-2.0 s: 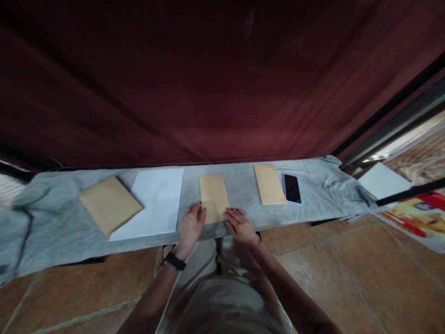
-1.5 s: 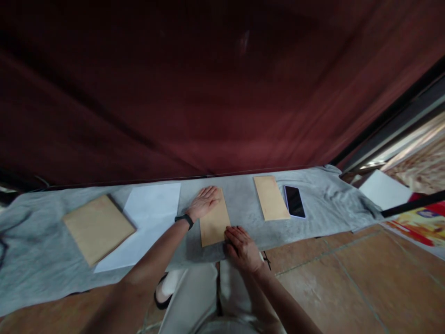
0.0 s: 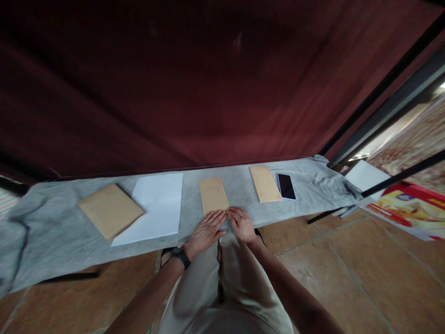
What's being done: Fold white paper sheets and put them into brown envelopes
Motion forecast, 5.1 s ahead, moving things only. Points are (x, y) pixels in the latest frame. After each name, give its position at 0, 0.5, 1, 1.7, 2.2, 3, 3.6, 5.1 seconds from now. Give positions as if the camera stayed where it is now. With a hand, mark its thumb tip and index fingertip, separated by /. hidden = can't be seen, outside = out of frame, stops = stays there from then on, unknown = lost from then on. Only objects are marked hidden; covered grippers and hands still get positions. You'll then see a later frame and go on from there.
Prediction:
left hand: (225, 233)/(227, 217) (225, 234)/(227, 217) (225, 234)/(228, 217) (225, 235)/(228, 217) (226, 234)/(228, 217) (223, 235)/(224, 223) (210, 194)/(210, 185) (220, 237)/(220, 222)
right hand: (231, 218)/(225, 212) (216, 201)/(212, 196) (216, 190)/(217, 182) (211, 194)/(210, 186) (214, 194)/(215, 184) (220, 222)/(215, 212) (226, 235)/(219, 220) (232, 226)/(227, 216)

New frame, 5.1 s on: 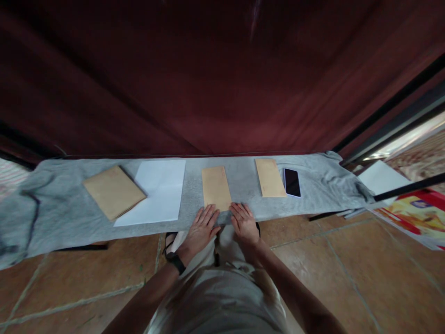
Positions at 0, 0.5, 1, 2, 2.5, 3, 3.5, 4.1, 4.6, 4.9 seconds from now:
brown paper envelope: (216, 188) (216, 188) (216, 188) (215, 167) (214, 189) stops
left hand: (219, 227)/(220, 212) (216, 228)/(216, 213) (217, 215)/(224, 207) (205, 184)/(202, 188) (212, 207)/(208, 211) (212, 207)/(208, 208) (202, 199)/(203, 198) (223, 182)/(225, 172) (224, 193)/(229, 181) (223, 198)/(229, 188)
right hand: (232, 218)/(228, 207) (233, 220)/(229, 208) (235, 216)/(233, 206) (229, 204)/(226, 203) (225, 205)/(225, 206) (227, 214)/(220, 205) (222, 222)/(215, 211) stops

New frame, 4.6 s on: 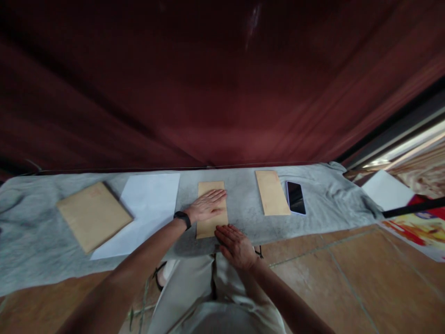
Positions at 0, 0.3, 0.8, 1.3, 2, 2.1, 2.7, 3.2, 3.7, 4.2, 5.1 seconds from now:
left hand: (222, 211)/(227, 197) (221, 217)/(228, 205) (217, 235)/(225, 221) (213, 237)/(222, 231) (208, 235)/(214, 231) (208, 235)/(215, 231) (213, 249)/(216, 233) (209, 253)/(210, 234) (215, 254)/(219, 235) (213, 255)/(218, 235) (206, 254)/(206, 235)
right hand: (221, 248)/(213, 234) (220, 248)/(214, 235) (223, 245)/(220, 226) (223, 237)/(218, 229) (225, 231)/(222, 231) (225, 231)/(222, 230) (221, 239)/(215, 231) (218, 250)/(214, 234) (221, 247)/(216, 233) (216, 252)/(215, 234) (224, 248)/(223, 232)

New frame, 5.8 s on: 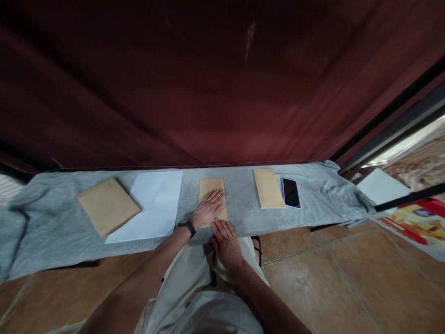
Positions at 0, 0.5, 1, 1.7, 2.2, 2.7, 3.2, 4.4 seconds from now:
left hand: (222, 206)/(225, 195) (223, 198)/(223, 187) (221, 209)/(225, 198) (216, 239)/(217, 217) (213, 243)/(216, 222) (213, 242)/(215, 223) (210, 242)/(213, 223) (208, 243)/(211, 227)
right hand: (214, 239)/(211, 224) (214, 240)/(211, 224) (215, 240)/(212, 225) (218, 243)/(214, 225) (223, 240)/(218, 225) (230, 239)/(226, 225) (220, 241)/(218, 226) (215, 242)/(211, 226)

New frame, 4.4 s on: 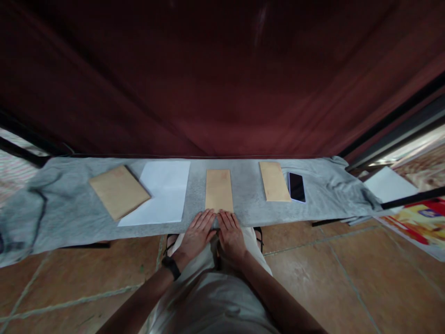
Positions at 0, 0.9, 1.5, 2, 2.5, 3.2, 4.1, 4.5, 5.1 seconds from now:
brown paper envelope: (219, 191) (219, 192) (219, 189) (229, 184) (226, 194) stops
left hand: (213, 231)/(217, 216) (212, 210)/(208, 202) (219, 207)/(215, 202) (227, 210)/(226, 205) (226, 213)/(223, 209) (227, 205)/(224, 197) (224, 204)/(225, 195) (238, 187)/(238, 177) (234, 194)/(237, 185)
right hand: (221, 231)/(217, 215) (222, 226)/(219, 214) (224, 217)/(221, 207) (240, 204)/(237, 211) (236, 210)/(237, 215) (231, 213)/(227, 204) (230, 212)/(226, 207) stops

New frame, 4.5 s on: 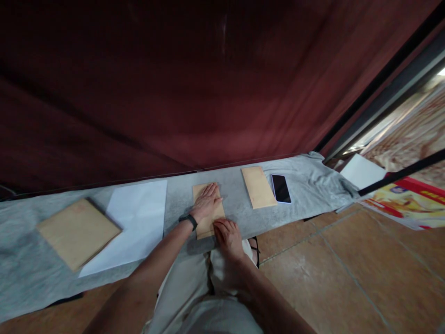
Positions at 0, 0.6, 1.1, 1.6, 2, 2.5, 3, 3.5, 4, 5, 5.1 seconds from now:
brown paper envelope: (209, 209) (209, 209) (209, 209) (209, 209) (209, 209) (209, 209) (209, 208) (221, 196) (212, 205) stops
left hand: (222, 200)/(221, 189) (219, 208)/(222, 197) (216, 228)/(221, 215) (211, 250)/(215, 230) (208, 252)/(210, 231) (202, 238)/(205, 227) (207, 227)/(197, 211) (217, 224)/(217, 220) (210, 229)/(205, 220) (208, 213)/(211, 205) (211, 205)/(214, 196)
right hand: (216, 230)/(212, 225) (216, 230)/(213, 226) (216, 229)/(214, 225) (217, 232)/(213, 225) (216, 243)/(213, 229) (219, 237)/(217, 228) (216, 235)/(216, 224) (225, 217)/(222, 221) (226, 220)/(228, 223) (217, 238)/(213, 226) (217, 238)/(213, 226)

